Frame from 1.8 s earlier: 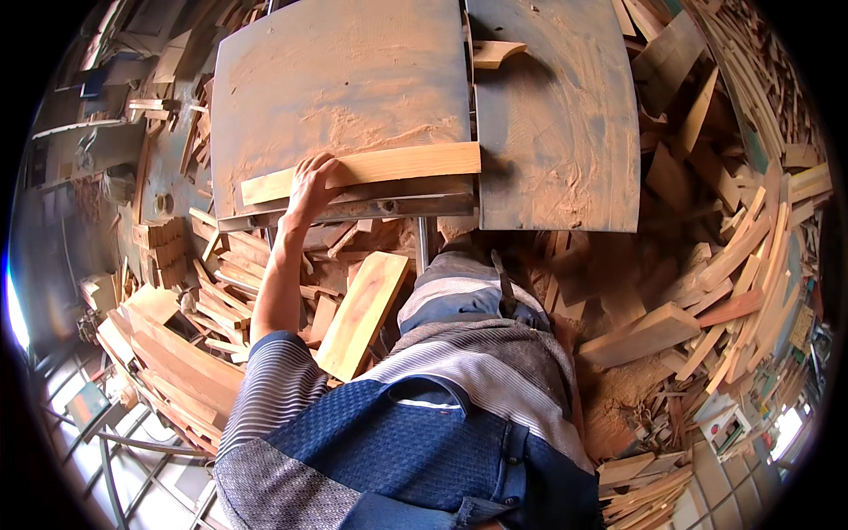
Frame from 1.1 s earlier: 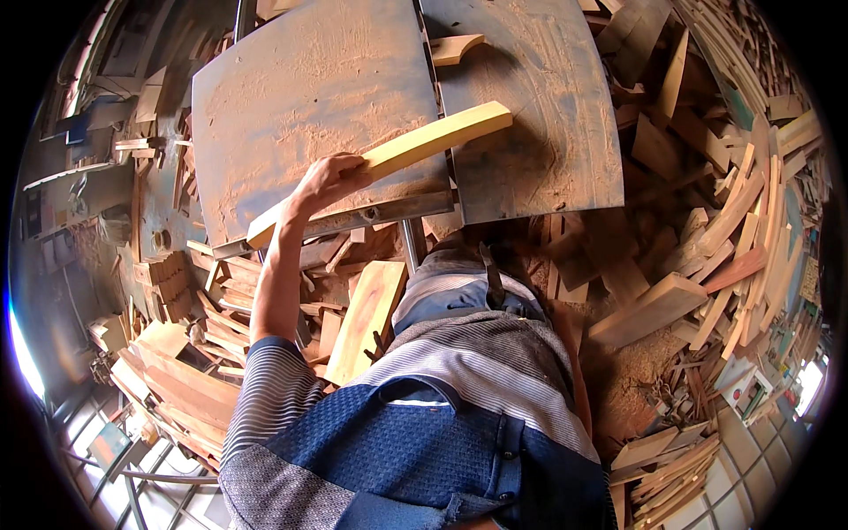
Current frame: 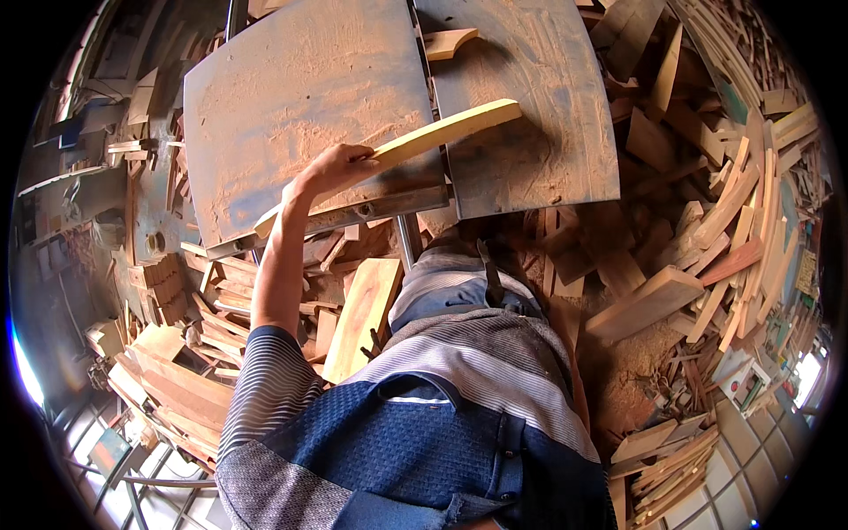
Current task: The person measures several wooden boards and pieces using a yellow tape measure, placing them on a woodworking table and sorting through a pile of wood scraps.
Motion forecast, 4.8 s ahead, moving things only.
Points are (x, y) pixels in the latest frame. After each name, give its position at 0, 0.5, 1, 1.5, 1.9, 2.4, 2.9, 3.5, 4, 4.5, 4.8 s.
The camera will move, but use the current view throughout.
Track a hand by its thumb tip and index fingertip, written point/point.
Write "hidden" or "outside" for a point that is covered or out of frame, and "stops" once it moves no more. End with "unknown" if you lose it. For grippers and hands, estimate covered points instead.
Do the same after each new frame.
light wooden plank: (384, 155) (406, 167) (489, 209) (488, 222) (486, 243) (487, 247) (475, 222) (461, 204) (428, 175) (402, 150) (400, 153)
yellow tape measure: hidden hidden (576, 238) (568, 209) (568, 248) (566, 265) (569, 266) (561, 268) (559, 267) (561, 268) (558, 280)
left hand: (379, 166)/(374, 158) (401, 176)/(394, 172) (502, 220)/(485, 212) (495, 239)/(479, 219) (486, 257)/(478, 234) (486, 267)/(474, 239) (475, 243)/(462, 215) (464, 219)/(457, 203) (430, 196)/(417, 178) (389, 169)/(388, 139) (411, 170)/(407, 131)
right hand: (533, 306)/(542, 297) (547, 294)/(553, 287) (582, 226)/(584, 210) (556, 208)/(573, 192) (555, 248)/(576, 225) (552, 266)/(575, 241) (554, 265)/(573, 244) (548, 267)/(565, 245) (546, 267)/(563, 245) (547, 266)/(566, 241) (555, 266)/(561, 245)

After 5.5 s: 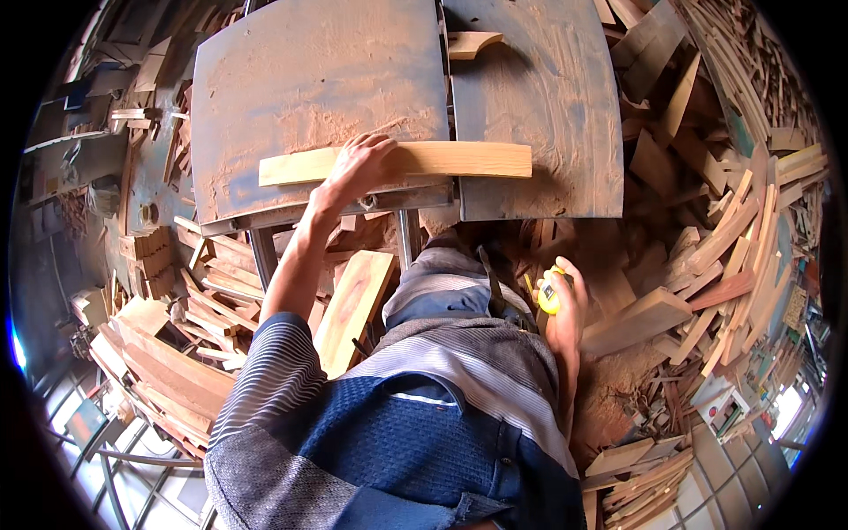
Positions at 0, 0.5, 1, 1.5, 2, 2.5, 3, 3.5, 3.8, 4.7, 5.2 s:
light wooden plank: (395, 159) (390, 175) stops
yellow tape measure: (551, 293) (525, 271) (499, 257) (484, 260) (490, 264) (524, 275) (556, 272) (547, 269) (560, 264) (556, 196) (546, 198)
left hand: (399, 178)/(397, 142) (383, 197)/(388, 161) (469, 232)/(468, 215) (469, 247)/(468, 245) (486, 228)/(497, 238) (535, 297)/(519, 267) (556, 282)/(543, 254) (552, 231)/(551, 218) (398, 176)/(411, 189) (296, 184)/(291, 204) (368, 207)/(356, 211)
right hand: (557, 274)/(558, 260) (534, 248)/(524, 234) (483, 269)/(497, 235) (468, 278)/(481, 237) (500, 251)/(501, 236) (544, 279)/(538, 283) (608, 268)/(601, 269) (551, 229)/(531, 206) (544, 234)/(543, 227) (544, 176)/(547, 177) (537, 174)/(531, 166)

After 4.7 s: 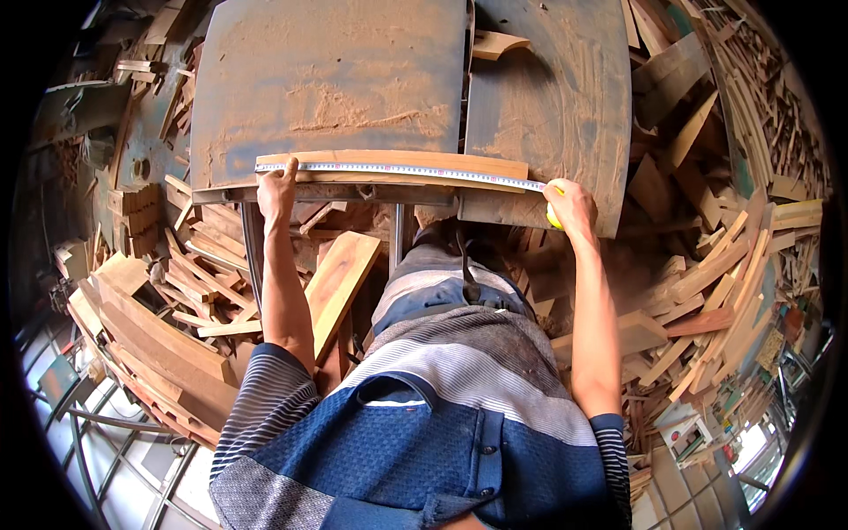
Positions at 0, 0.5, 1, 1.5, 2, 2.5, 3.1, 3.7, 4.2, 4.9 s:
light wooden plank: (392, 164) (392, 164) (392, 164) (392, 164) (391, 167) (392, 128) (393, 58) (366, 54) (361, 132) (362, 126)
yellow tape measure: (555, 209) (544, 209) (537, 209) (538, 251) (558, 340) hidden hidden (547, 336) (559, 142) (587, 230)
short wooden offcut block: hidden hidden hidden hidden hidden hidden (500, 63) (500, 55) (500, 55) (578, 175)
dusty metal sliding saw table: (331, 79) (331, 79) (331, 79) (331, 79) (331, 79) (331, 40) outside outside (335, 41) (336, 31)
left hand: (296, 158)/(288, 178) (367, 193)/(354, 195) (362, 201)/(351, 198) (385, 214)/(383, 193) (399, 187)/(384, 148) (398, 146)/(387, 108) (405, 74)/(394, 40) (404, 71)/(392, 38) (403, 151)/(386, 109) (402, 147)/(388, 106)
right hand: (547, 187)/(549, 189) (540, 184)/(535, 175) (532, 182)/(529, 174) (518, 227)/(514, 221) (539, 317)/(540, 325) (529, 321)/(527, 330) (534, 334)/(529, 342) (557, 313)/(550, 311) (541, 113)/(556, 87) (573, 200)/(595, 186)

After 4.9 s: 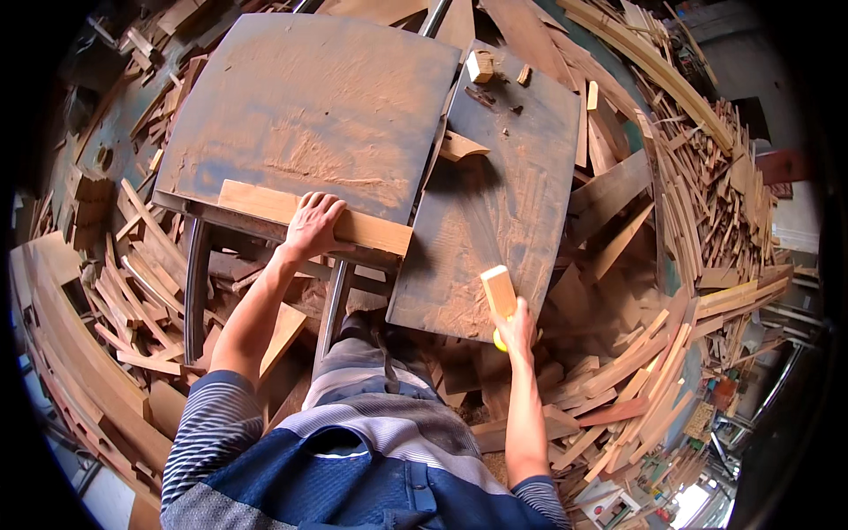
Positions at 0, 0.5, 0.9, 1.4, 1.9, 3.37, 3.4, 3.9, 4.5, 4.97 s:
light wooden plank: (315, 216) (316, 214) (319, 208) (311, 212) (318, 218) outside outside hidden hidden hidden
yellow tape measure: (502, 339) (518, 388) (518, 334) (477, 396) (441, 409) outside outside outside (392, 456) (423, 450)
short wooden offcut block: (500, 291) (535, 355) outside hidden hidden hidden hidden hidden hidden hidden
dusty metal sliding saw table: (318, 117) (302, 116) (292, 117) (290, 120) (319, 109) stops
left hand: (347, 245)/(343, 205) (353, 243)/(347, 201) (356, 239)/(353, 198) (315, 238)/(312, 195) (312, 228)/(304, 212) (444, 450)/(448, 445) (444, 446)/(447, 442) (450, 449)/(452, 436) (460, 436)/(465, 418) (463, 434)/(464, 416)
right hand: (492, 313)/(515, 300) (530, 360)/(523, 362) (533, 299)/(542, 214) (481, 366)/(483, 359) (454, 393)/(450, 391) outside outside outside (414, 439)/(404, 439) (392, 442)/(386, 443)

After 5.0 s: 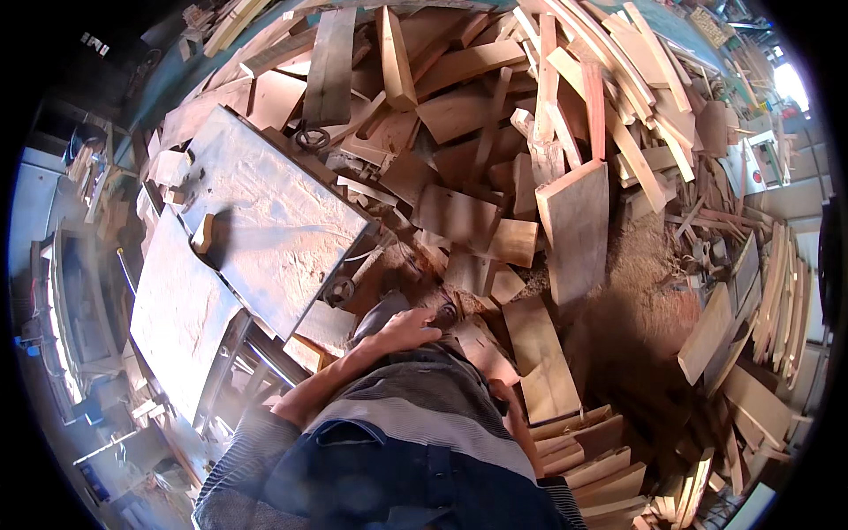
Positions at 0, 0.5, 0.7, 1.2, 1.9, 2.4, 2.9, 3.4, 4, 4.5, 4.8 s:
yellow tape measure: (486, 370) (491, 329) (478, 284) (483, 235) (479, 183) (479, 176) stops
thick pale wooden board: (396, 60) (396, 60) (396, 60) (396, 60) (396, 60) (396, 56) (400, 59) (341, 48) (351, 38) stops
long reddish-brown board: hidden hidden hidden hidden (430, 40) (430, 40) (430, 40) (430, 40) (430, 40) (408, 71) (413, 71)
left hand: (438, 335)/(433, 318) (436, 278)/(431, 265) (429, 248)/(423, 234) (424, 222)/(419, 214) (413, 158)/(403, 162) (404, 113)/(384, 115) (397, 103)/(377, 100) (301, 74)/(291, 64) (355, 79)/(352, 70) (384, 126)/(379, 112) (382, 131)/(370, 126)
right hand: (481, 386)/(482, 391) (486, 303)/(483, 306) (479, 256)/(475, 254) (481, 204)/(480, 201) (477, 160)/(476, 162) (487, 159)/(483, 162) (486, 166)/(482, 167) (480, 160)/(477, 162) (487, 160)/(483, 164) (487, 157)/(482, 162) (487, 165)/(481, 169)

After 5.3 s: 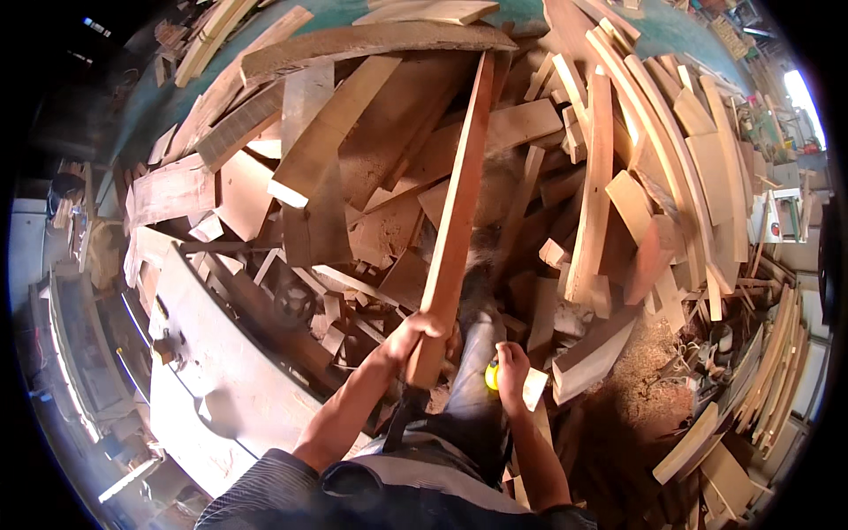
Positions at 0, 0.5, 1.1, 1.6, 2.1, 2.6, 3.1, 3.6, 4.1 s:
yellow tape measure: (494, 375) (444, 369) (426, 324) (433, 294) (416, 359) (475, 375) (607, 350) (545, 418) (484, 471)
long reddish-brown board: (458, 212) (355, 380) (368, 360) (383, 385) (355, 415) (424, 395) (585, 351) (671, 286) (645, 341)
left hand: (438, 332)/(455, 328) (324, 457)/(367, 450) (319, 487)/(354, 473) (326, 490)/(363, 483) outside/(330, 526) outside/(327, 509) (387, 522)/(384, 485) (531, 402)/(539, 350) (521, 427)/(514, 395)
right hand: (502, 345)/(498, 346) (436, 334)/(429, 336) (405, 290)/(410, 294) (405, 266)/(419, 273) (400, 323)/(399, 330) (479, 334)/(460, 326) (653, 311)/(622, 289) (564, 388)/(547, 372) (492, 449)/(488, 435)

